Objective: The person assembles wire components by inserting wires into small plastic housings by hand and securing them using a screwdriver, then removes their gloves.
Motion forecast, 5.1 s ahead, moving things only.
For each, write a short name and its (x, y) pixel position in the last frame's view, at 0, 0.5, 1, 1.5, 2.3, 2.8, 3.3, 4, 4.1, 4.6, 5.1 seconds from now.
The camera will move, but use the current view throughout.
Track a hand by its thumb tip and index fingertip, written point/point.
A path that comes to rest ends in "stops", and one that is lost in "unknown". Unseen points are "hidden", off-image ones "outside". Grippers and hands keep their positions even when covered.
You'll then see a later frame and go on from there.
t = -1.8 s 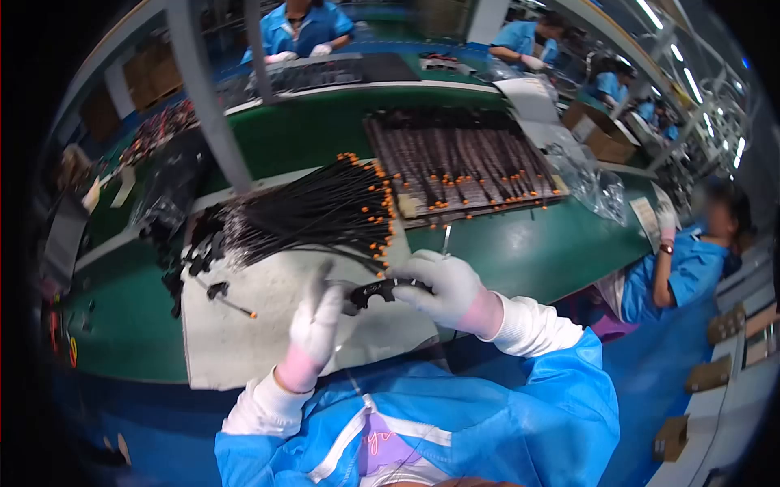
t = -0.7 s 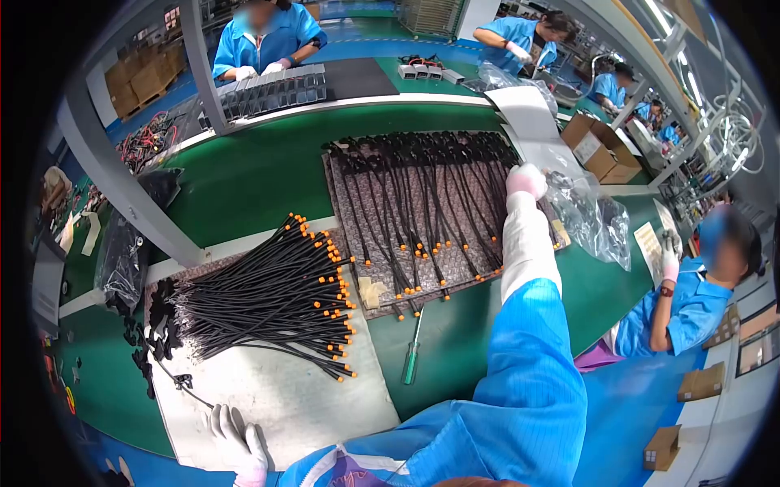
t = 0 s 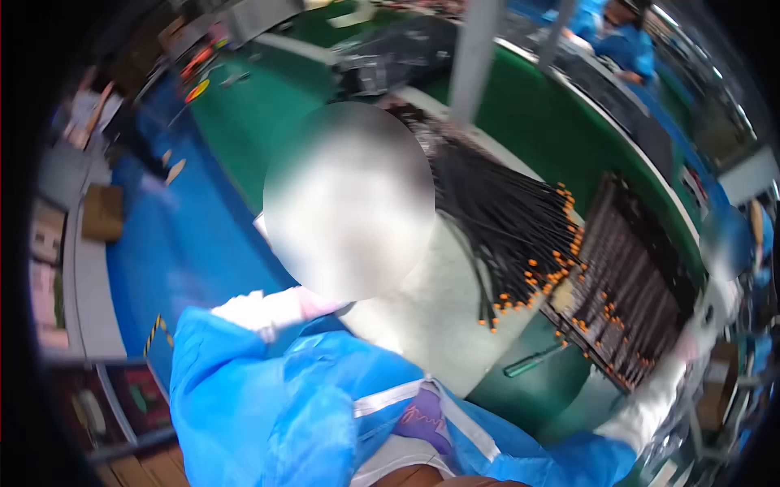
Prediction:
small black plastic housing: hidden hidden hidden hidden hidden hidden hidden (363, 149) (355, 164) (345, 234) (368, 279)
black cable with orange connector: hidden hidden hidden hidden hidden hidden hidden (445, 184) (442, 188) (504, 150) (587, 161)
left hand: (371, 275)/(368, 236) (295, 191)/(330, 196) (308, 139)/(323, 129) (333, 106)/(351, 102) (335, 88)/(380, 108) (269, 91)/(302, 96) (395, 159)/(391, 140) (360, 131)/(373, 128) (352, 149)/(368, 148) (333, 216)/(351, 209) (365, 265)/(385, 262)
right hand: (702, 306)/(711, 307) (620, 321)/(630, 308) (528, 335)/(536, 321) (518, 352)/(526, 342) (435, 242)/(440, 217) (433, 199)/(436, 194) (437, 197)/(440, 192) (446, 193)/(449, 193) (447, 201)/(448, 201) (493, 151)/(499, 139) (578, 177)/(598, 163)

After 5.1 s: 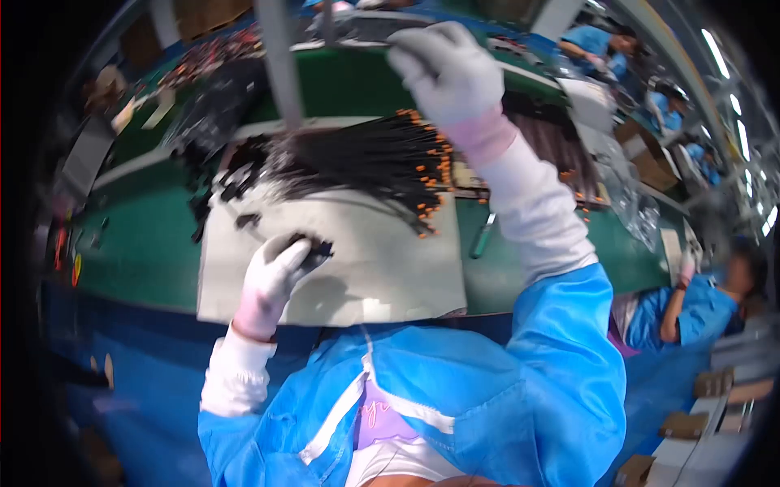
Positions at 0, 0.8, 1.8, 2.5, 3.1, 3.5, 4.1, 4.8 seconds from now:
small black plastic housing: (313, 251) (351, 223) (404, 259) (409, 261) (399, 264) (381, 260) (380, 268) (373, 266)
black cable with orange connector: (396, 45) (404, 230) (455, 251) (441, 238) (424, 255) (424, 251) (418, 259) (395, 266)
left hand: (303, 240)/(315, 232) (313, 202)/(360, 193) (385, 268)/(384, 247) (406, 297)/(400, 261) (385, 274)/(392, 245) (373, 270)/(374, 248) (366, 277)/(365, 254) (376, 316)/(368, 272)
right hand: (397, 56)/(403, 42) (431, 235)/(425, 219) (451, 249)/(444, 251) (443, 239)/(433, 228) (423, 259)/(415, 249) (424, 255)/(416, 246) (414, 262)/(406, 251) (396, 270)/(384, 262)

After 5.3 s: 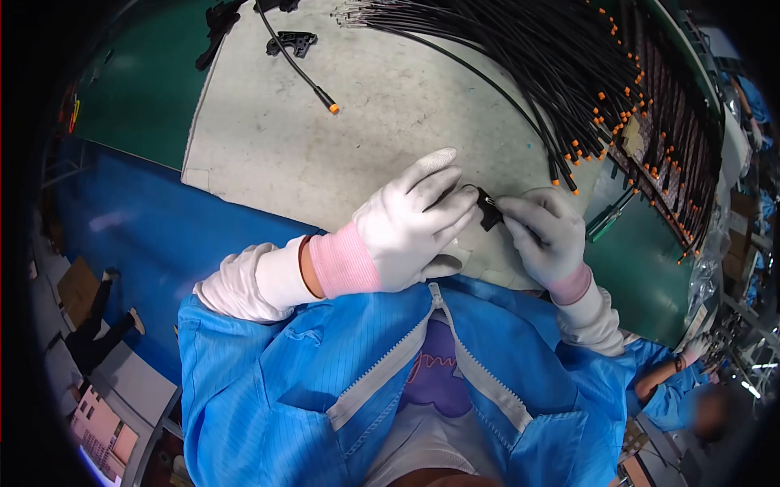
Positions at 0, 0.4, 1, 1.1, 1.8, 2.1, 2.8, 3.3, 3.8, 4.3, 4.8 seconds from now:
left hand: (444, 272)/(479, 212) (451, 273)/(477, 208) (446, 262)/(473, 210) (445, 262)/(473, 207) (446, 264)/(472, 206) (445, 264)/(470, 206) (447, 260)/(469, 209) (453, 263)/(475, 204) (457, 256)/(470, 193) (449, 238)/(468, 194) (450, 229)/(480, 199)
right hand: (513, 219)/(503, 201) (513, 220)/(503, 206) (513, 221)/(501, 204) (513, 220)/(500, 203) (513, 229)/(492, 204) (510, 225)/(490, 202) (507, 222)/(486, 199) (509, 218)/(497, 199) (508, 221)/(495, 197) (507, 218)/(494, 198) (509, 217)/(507, 199)

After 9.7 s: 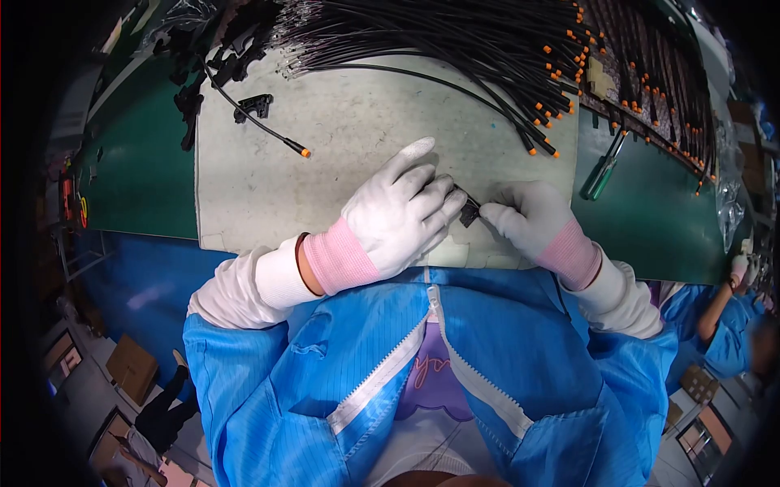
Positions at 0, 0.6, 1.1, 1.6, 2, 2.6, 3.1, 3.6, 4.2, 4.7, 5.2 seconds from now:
black cable with orange connector: (494, 205) (494, 215) (492, 219) (490, 215) (492, 215) (488, 227) (492, 222) (494, 213) (496, 222) (491, 209) (487, 227)
right hand: (488, 208)/(495, 217) (486, 216)/(496, 214) (483, 217)/(489, 207) (482, 215)/(486, 206) (483, 215)/(490, 208) (491, 227)/(501, 219) (489, 230)/(500, 222) (479, 215)/(488, 224) (485, 222)/(500, 217) (477, 215)/(485, 210) (483, 225)/(499, 223)

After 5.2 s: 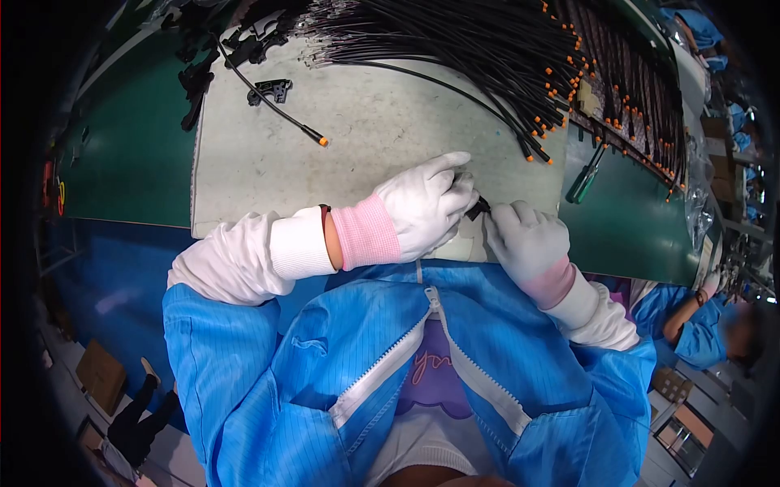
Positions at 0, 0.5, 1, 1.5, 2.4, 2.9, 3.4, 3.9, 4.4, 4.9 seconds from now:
black cable with orange connector: (492, 222) (497, 211) (495, 218) (500, 212) (496, 206) (492, 205) (499, 219) (499, 212) (497, 207) (491, 222)
left hand: (452, 230)/(474, 193) (451, 229)/(474, 193) (453, 228)/(473, 191) (452, 228)/(473, 191) (451, 230)/(471, 192) (451, 221)/(476, 193) (460, 201)/(482, 197) (458, 197)/(479, 192) (468, 203)/(480, 193) (465, 210)/(469, 197)
right hand: (489, 219)/(502, 219) (483, 205)/(496, 206) (487, 210)/(498, 214) (492, 207)/(503, 208) (484, 206)/(484, 219) (485, 206)/(490, 217) (485, 226)/(487, 225) (492, 210)/(496, 212) (488, 210)/(487, 222) (477, 223)/(475, 225)

